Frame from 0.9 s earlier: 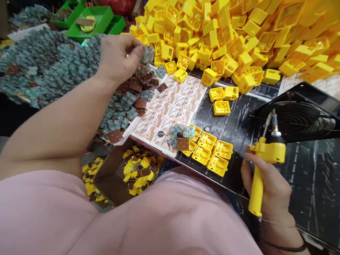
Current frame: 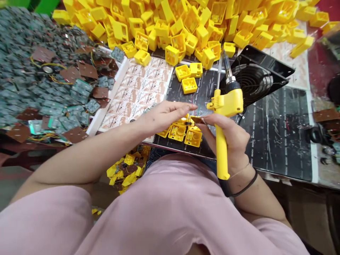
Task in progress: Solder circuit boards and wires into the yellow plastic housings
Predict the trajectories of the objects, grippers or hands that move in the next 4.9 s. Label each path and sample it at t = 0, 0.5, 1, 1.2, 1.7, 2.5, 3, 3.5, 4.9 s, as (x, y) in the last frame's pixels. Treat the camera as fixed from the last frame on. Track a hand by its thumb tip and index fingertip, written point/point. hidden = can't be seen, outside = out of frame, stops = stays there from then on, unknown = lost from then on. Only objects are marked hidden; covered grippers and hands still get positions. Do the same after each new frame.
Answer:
yellow soldering gun: (223, 124) (253, 134) (284, 144) (270, 150) (247, 152) (259, 148) (255, 152) (254, 151) (259, 150)
small wired circuit board: (198, 119) hidden hidden hidden hidden hidden hidden hidden (178, 127)
left hand: (201, 112)/(199, 114) (174, 86)/(179, 96) (186, 119)/(185, 121) (186, 117)/(184, 120) (186, 116)/(183, 119) (189, 116)/(186, 121) (187, 120)/(182, 125) (187, 121)/(182, 126) (168, 94)/(169, 100)

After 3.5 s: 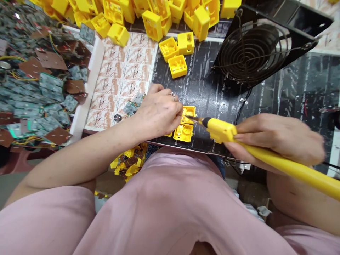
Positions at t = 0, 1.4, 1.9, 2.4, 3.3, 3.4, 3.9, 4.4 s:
yellow soldering gun: (252, 150) (261, 146) (263, 150) (263, 151) (253, 178) (248, 183) (241, 192) hidden
left hand: (177, 111)/(173, 118) (143, 80)/(150, 88) (141, 72)/(142, 78) (163, 111)/(164, 117) (174, 125)/(168, 129) (174, 127)/(168, 131) stops
right hand: (225, 143)/(237, 148) (242, 131)/(265, 122) (243, 136)/(265, 125) (244, 138)/(263, 126) (226, 164)/(233, 163) (223, 170)/(230, 173) (209, 173)/(221, 181) unknown

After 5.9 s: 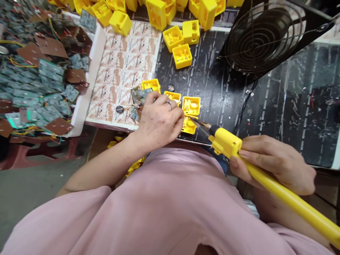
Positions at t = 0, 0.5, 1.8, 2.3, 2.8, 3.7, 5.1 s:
yellow soldering gun: hidden (265, 139) hidden hidden (293, 127) (297, 137) (213, 117)
yellow plastic housing: (182, 56) (182, 56) (182, 56) (182, 56) (182, 56) (172, 74) (183, 120)
yellow plastic housing: (173, 38) (173, 38) (173, 38) (173, 38) (173, 38) hidden (151, 122)
yellow plastic housing: (191, 32) (191, 32) (191, 32) (191, 32) (191, 32) (183, 54) (167, 80)
left hand: (180, 112)/(177, 118) (167, 103)/(167, 82) outside/(59, 146) unknown

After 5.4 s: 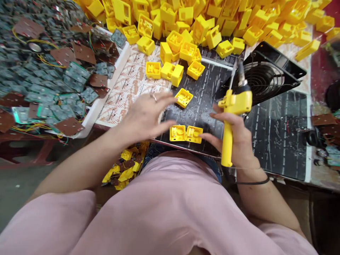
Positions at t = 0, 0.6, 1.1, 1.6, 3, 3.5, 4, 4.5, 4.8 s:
yellow soldering gun: (229, 122) (217, 100) (218, 106) (217, 112) (221, 122) (246, 136) (240, 130) stops
yellow plastic housing: (184, 98) (199, 110) (200, 116) (199, 117) (202, 121) stops
yellow plastic housing: (177, 75) (178, 105) (184, 113) stops
yellow plastic housing: (168, 71) (168, 71) (174, 73) (164, 111) hidden (172, 112) stops
small wired circuit board: hidden hidden hidden hidden hidden hidden (122, 48) (153, 72) (153, 72)
left hand: (175, 117)/(181, 99) (174, 97)/(181, 96) (179, 82)/(184, 72) (164, 116)/(167, 102) (190, 140)/(195, 110) (116, 28)/(105, 38) (119, 23)/(118, 27) (139, 42)/(126, 34) (124, 12)/(116, 26)
right hand: (198, 134)/(207, 116) (193, 117)/(202, 97) (196, 115)/(202, 101) (201, 118)/(203, 106) (201, 136)/(209, 115) (227, 134)/(229, 126) (219, 127)/(220, 116) unknown

